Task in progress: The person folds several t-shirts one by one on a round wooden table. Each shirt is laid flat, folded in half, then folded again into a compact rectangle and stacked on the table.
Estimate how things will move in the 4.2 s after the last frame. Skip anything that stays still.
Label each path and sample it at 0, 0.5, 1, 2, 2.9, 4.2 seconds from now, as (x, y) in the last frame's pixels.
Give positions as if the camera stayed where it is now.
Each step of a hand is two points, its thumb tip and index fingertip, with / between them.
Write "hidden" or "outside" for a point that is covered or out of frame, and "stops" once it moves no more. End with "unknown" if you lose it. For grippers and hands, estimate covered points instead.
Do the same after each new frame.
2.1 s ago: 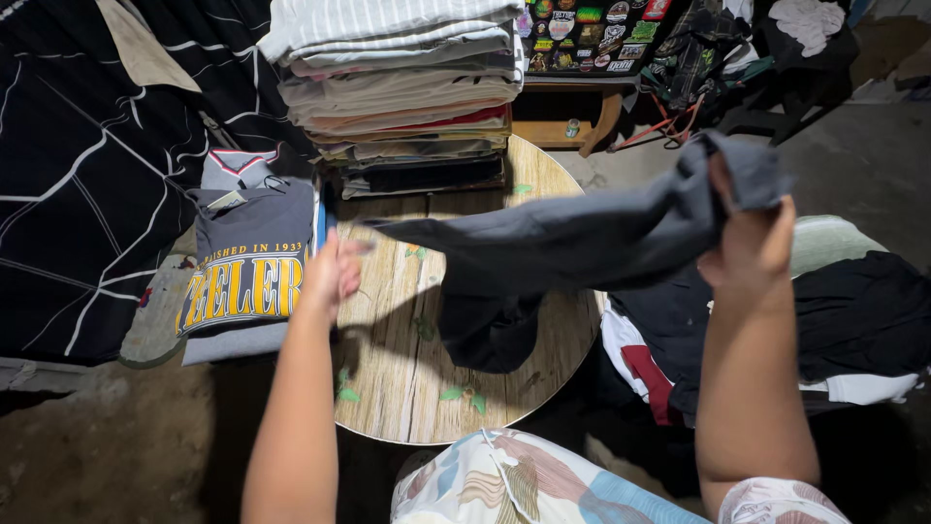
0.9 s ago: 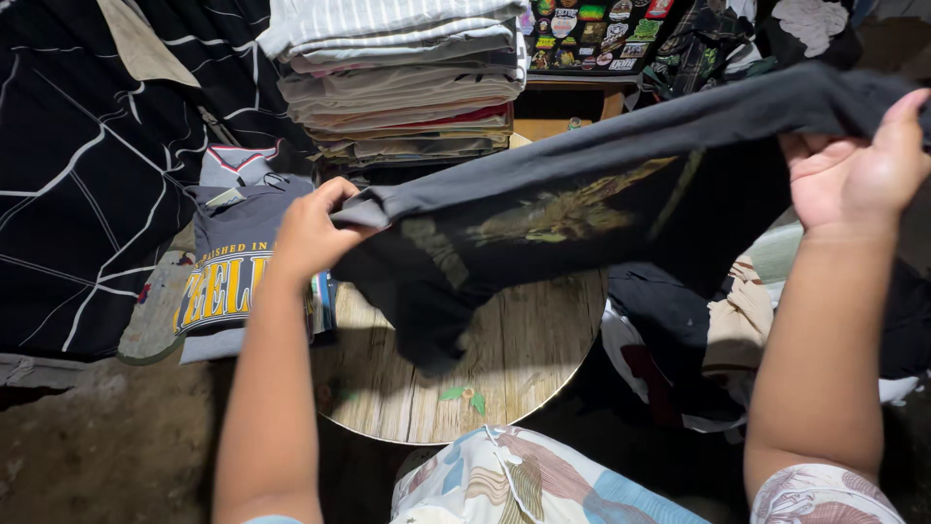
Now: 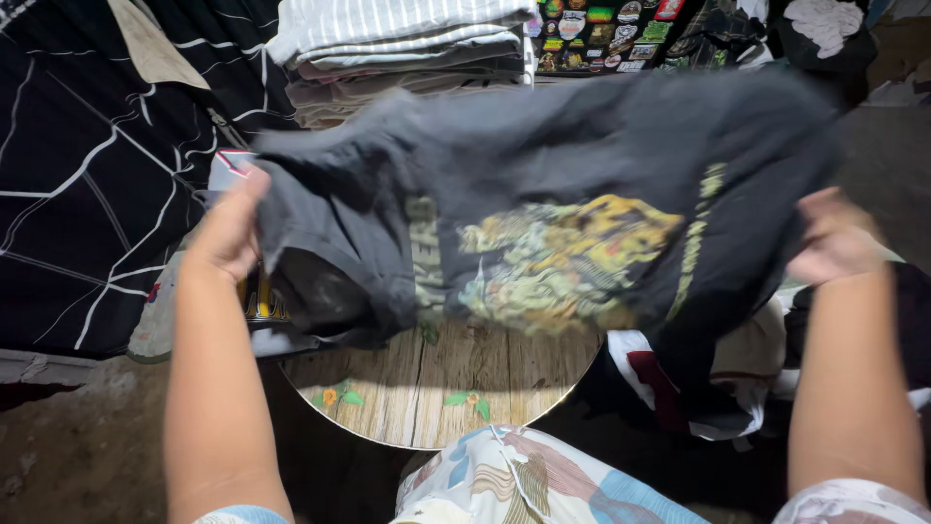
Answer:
dark gray sleeveless graphic shirt: (538, 226) (537, 273) (524, 164) (435, 258) (432, 282) (419, 286)
left hand: (254, 177)/(271, 179) (261, 219)/(268, 218) (50, 129)/(64, 99) (193, 311)/(174, 288) (207, 333)/(201, 335) (190, 241)/(170, 228)
right hand: (838, 172)/(809, 181) (809, 213)/(796, 215) (904, 118)/(866, 115) (660, 304)/(658, 301) (626, 334)/(627, 340) (624, 266)/(626, 263)

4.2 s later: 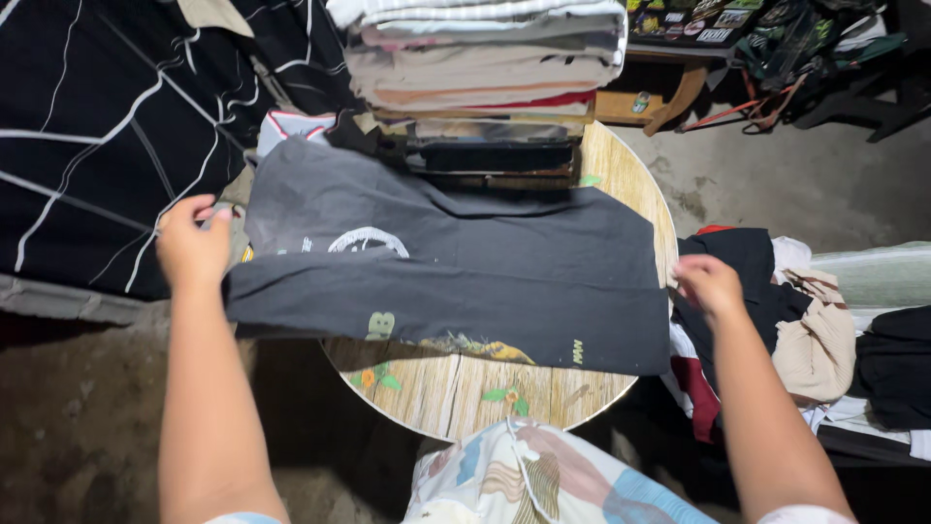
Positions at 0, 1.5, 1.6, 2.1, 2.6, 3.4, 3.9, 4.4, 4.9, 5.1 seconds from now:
dark gray sleeveless graphic shirt: (454, 274) (462, 267) (461, 266) (464, 272) (458, 266) (453, 295) (450, 280) (450, 284) (448, 288) (441, 288)
left hand: (226, 213)/(206, 199) (292, 140)/(291, 145) (290, 139)/(287, 143) (284, 145)/(284, 146) (227, 204)/(236, 189) (260, 200)/(266, 218) (205, 191)/(223, 203) (245, 222)/(233, 201) (250, 238)/(229, 207) (258, 239)/(223, 206)
right hand: (676, 268)/(679, 265) (648, 218)/(638, 204) (651, 210)/(637, 201) (639, 216)/(652, 204) (713, 269)/(706, 246) (651, 278)/(655, 287) (702, 273)/(692, 268) (657, 296)/(668, 266) (668, 290)/(672, 287) (633, 314)/(667, 308)

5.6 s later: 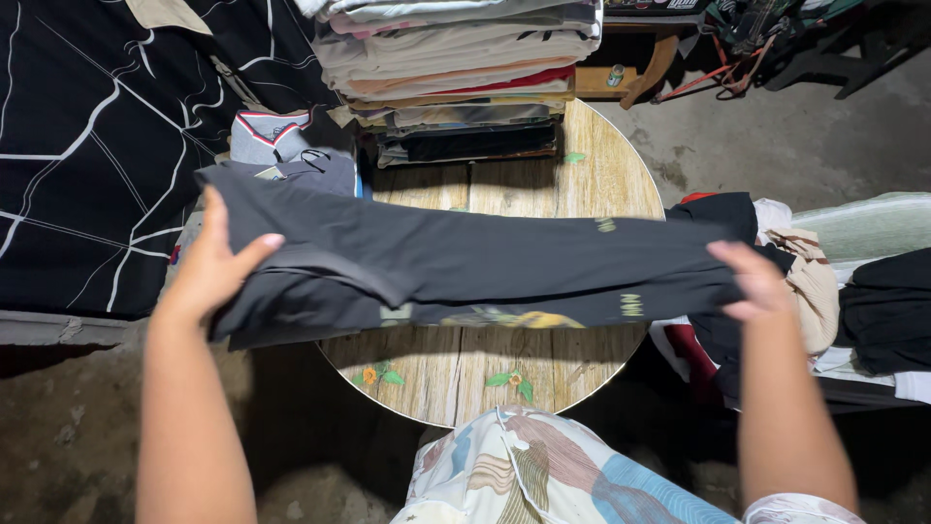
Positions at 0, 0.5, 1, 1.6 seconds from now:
dark gray sleeveless graphic shirt: (473, 269) (656, 272) (521, 287) (521, 298)
left hand: (277, 243)/(209, 179) (436, 295)/(426, 241) (486, 264)/(490, 259) (439, 301)/(439, 287)
right hand: (719, 247)/(706, 243) (897, 192)/(877, 159) (566, 282)/(546, 224) (604, 345)/(620, 294)

